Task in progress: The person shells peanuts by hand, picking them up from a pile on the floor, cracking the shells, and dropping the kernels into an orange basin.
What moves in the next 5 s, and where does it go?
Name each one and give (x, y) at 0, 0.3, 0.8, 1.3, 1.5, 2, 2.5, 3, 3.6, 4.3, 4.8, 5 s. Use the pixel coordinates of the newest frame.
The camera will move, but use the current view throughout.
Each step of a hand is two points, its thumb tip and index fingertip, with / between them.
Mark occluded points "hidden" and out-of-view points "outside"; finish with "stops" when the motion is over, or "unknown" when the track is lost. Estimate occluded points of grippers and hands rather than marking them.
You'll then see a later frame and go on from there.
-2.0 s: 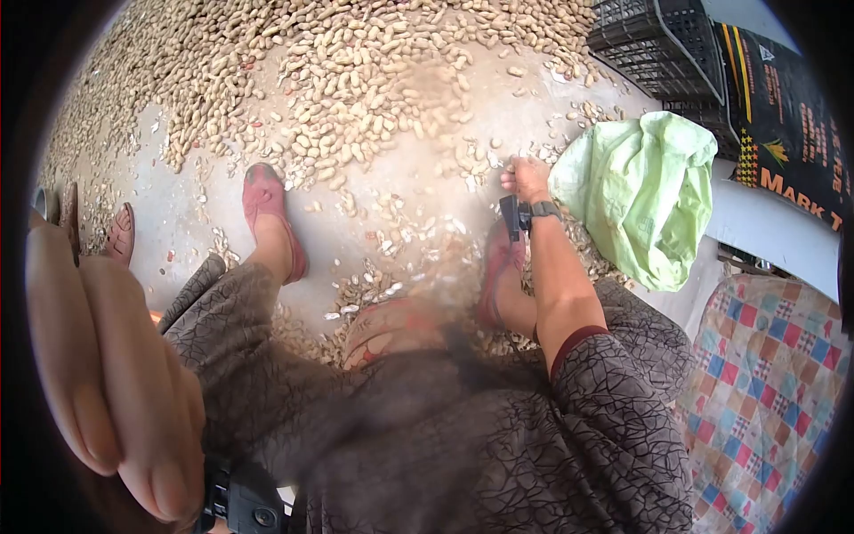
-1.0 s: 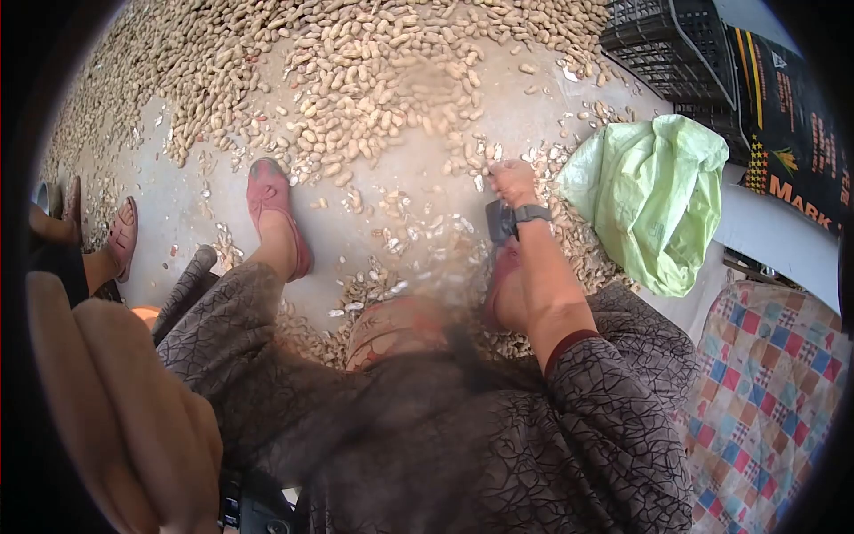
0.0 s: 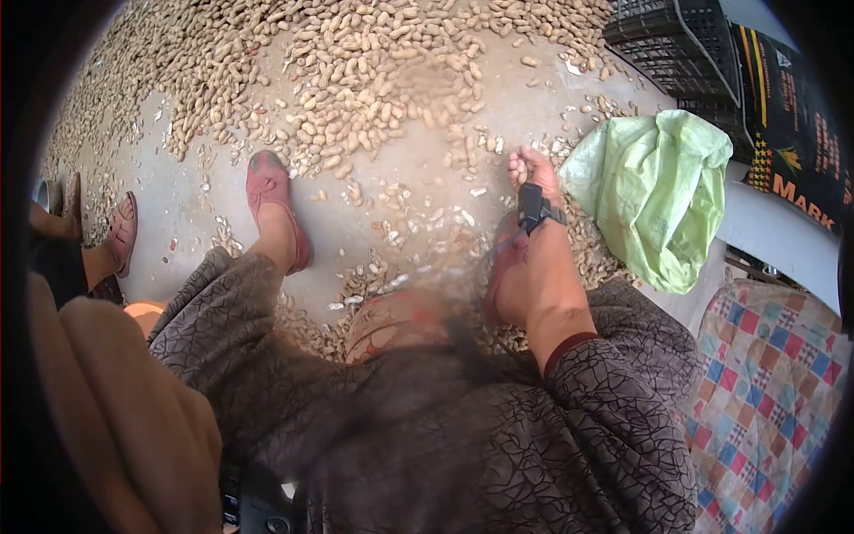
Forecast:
peanut pod: hidden hidden hidden (492, 65) (503, 67) outside hidden hidden outside (632, 467) (634, 323) (641, 358)
left hand: (94, 282)/(138, 281) (93, 231)/(142, 232) (56, 314)/(112, 295) unknown
right hand: (524, 145)/(517, 151) (490, 138)/(499, 140) (501, 153)/(502, 157) (508, 76)/(496, 65) (540, 93)/(489, 48) outside outside/(559, 490) outside/(527, 529) outside (689, 453)/(635, 410) (674, 395)/(631, 356) (682, 431)/(660, 388)

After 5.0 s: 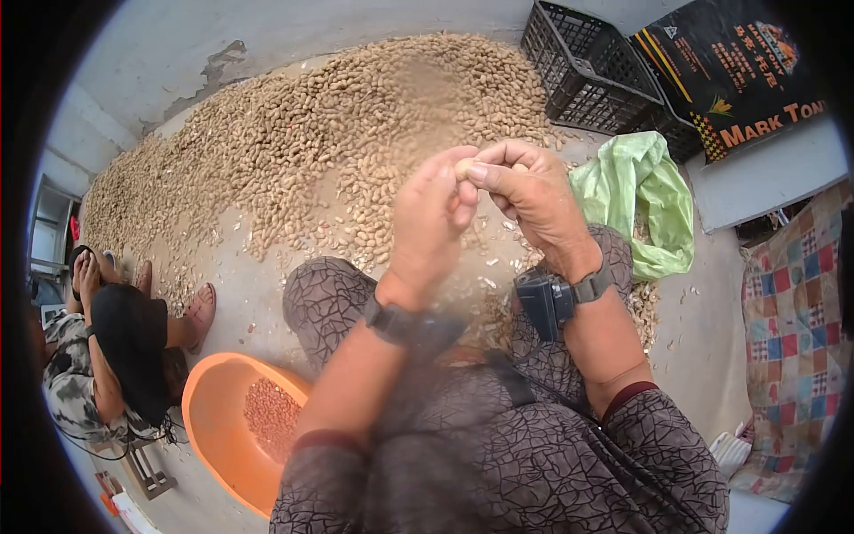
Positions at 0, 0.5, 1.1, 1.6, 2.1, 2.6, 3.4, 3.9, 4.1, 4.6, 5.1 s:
peanut pod: (464, 168) (477, 164) (476, 161) (472, 146) (468, 143) (462, 141) (489, 134) (688, 168) (634, 213) hidden hidden
left hand: (454, 164)/(468, 152) (469, 170)/(491, 150) (476, 167)/(500, 146) (476, 150)/(501, 145) (453, 139)/(480, 136) (449, 142)/(471, 147) (431, 143)/(450, 141) (384, 160)/(409, 154) (378, 174)/(403, 166) (392, 163)/(415, 164) (418, 156)/(439, 157)
right hand: (478, 167)/(473, 170) (499, 156)/(492, 141) (481, 156)/(462, 162) (476, 140)/(468, 163) (459, 143)/(455, 156) (456, 137)/(450, 155) (513, 125)/(507, 122) (700, 173)/(688, 164) (637, 212)/(634, 210) (531, 247)/(534, 248) (521, 259)/(524, 258)

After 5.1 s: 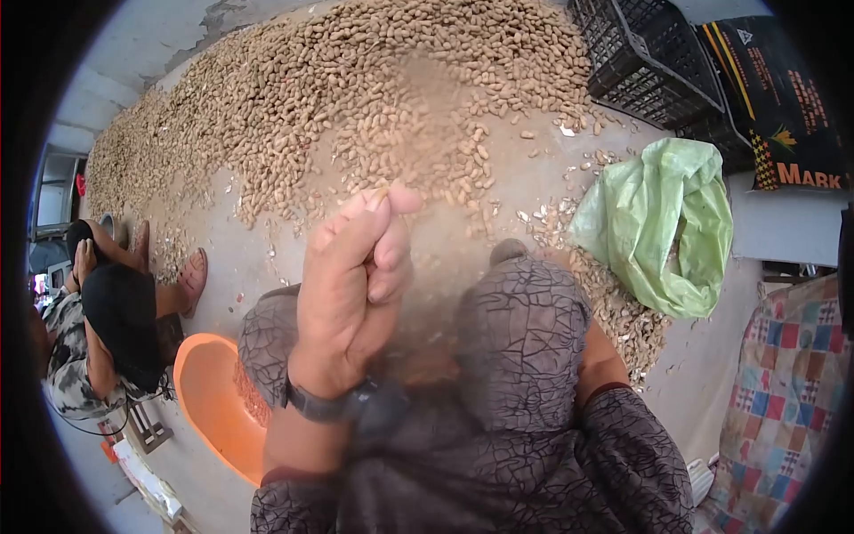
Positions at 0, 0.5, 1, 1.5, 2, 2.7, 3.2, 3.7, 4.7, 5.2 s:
handful of peanut pods: hidden hidden hidden hidden hidden hidden hidden hidden (578, 242) (453, 381)
left hand: (376, 196)/(409, 198) (385, 187)/(420, 189) (419, 169)/(446, 175) (447, 169)/(470, 173) (434, 182)/(461, 186) (398, 177)/(427, 176) (416, 156)/(447, 156) (372, 176)/(406, 176) (455, 229)/(489, 255) (425, 369)/(471, 379)
right hand: (531, 257)/(535, 255) (532, 255)/(535, 252) (534, 250)/(536, 258) (553, 231)/(553, 239) (539, 220)/(540, 228) (525, 208)/(526, 216) (531, 240)/(535, 246) (524, 256)/(534, 258) (578, 259)/(592, 258) (450, 395)/(477, 389)

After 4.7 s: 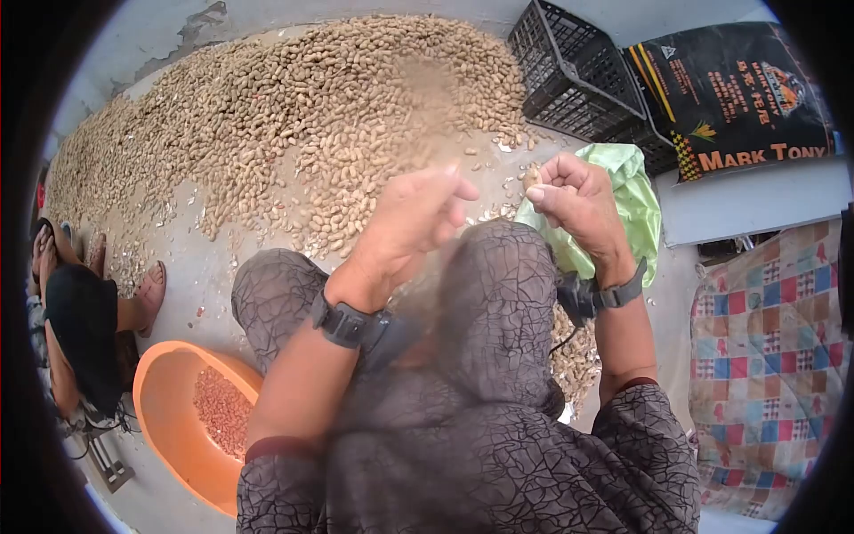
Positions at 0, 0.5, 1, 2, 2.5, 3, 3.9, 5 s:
handful of peanut pods: (531, 179) (472, 243) (445, 240) hidden hidden (434, 217) (431, 243) (425, 256)
left hand: (451, 167)/(472, 192) (458, 220)/(481, 249) (447, 228)/(453, 251) (442, 204)/(447, 250) (448, 195)/(458, 232) (424, 183)/(435, 227) (412, 213)/(417, 260) (432, 248)/(432, 265)
right hand: (533, 188)/(542, 190) (469, 259)/(488, 251) (445, 255)/(445, 250) (442, 237)/(445, 231) (445, 235)/(471, 233) (434, 220)/(453, 213) (444, 255)/(427, 267) (425, 269)/(401, 248)

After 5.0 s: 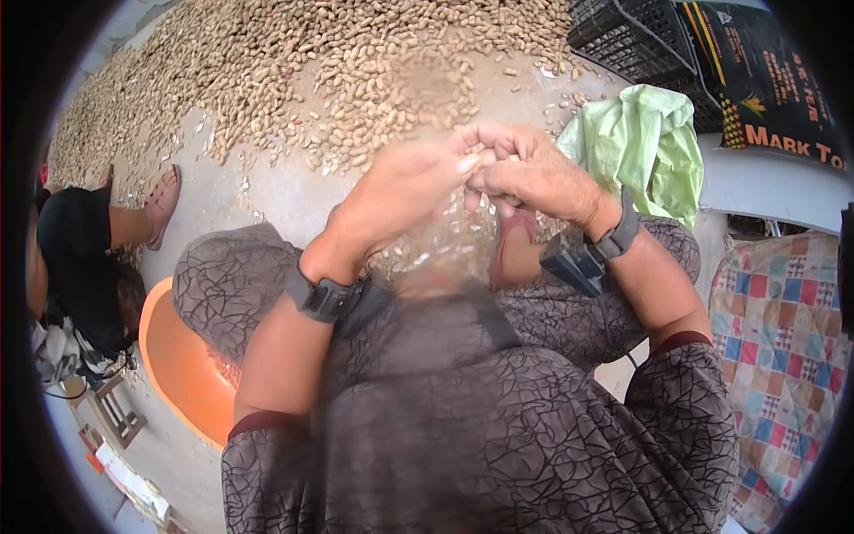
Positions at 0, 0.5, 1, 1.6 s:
handful of peanut pods: (479, 162) (479, 160) (491, 177) (466, 158)
left hand: (494, 151)/(487, 173) (471, 157)/(475, 178) (461, 173)/(473, 150) (455, 163)/(464, 163)
right hand: (478, 178)/(446, 153) (474, 163)/(445, 149) (480, 164)/(453, 156) (458, 170)/(443, 154)

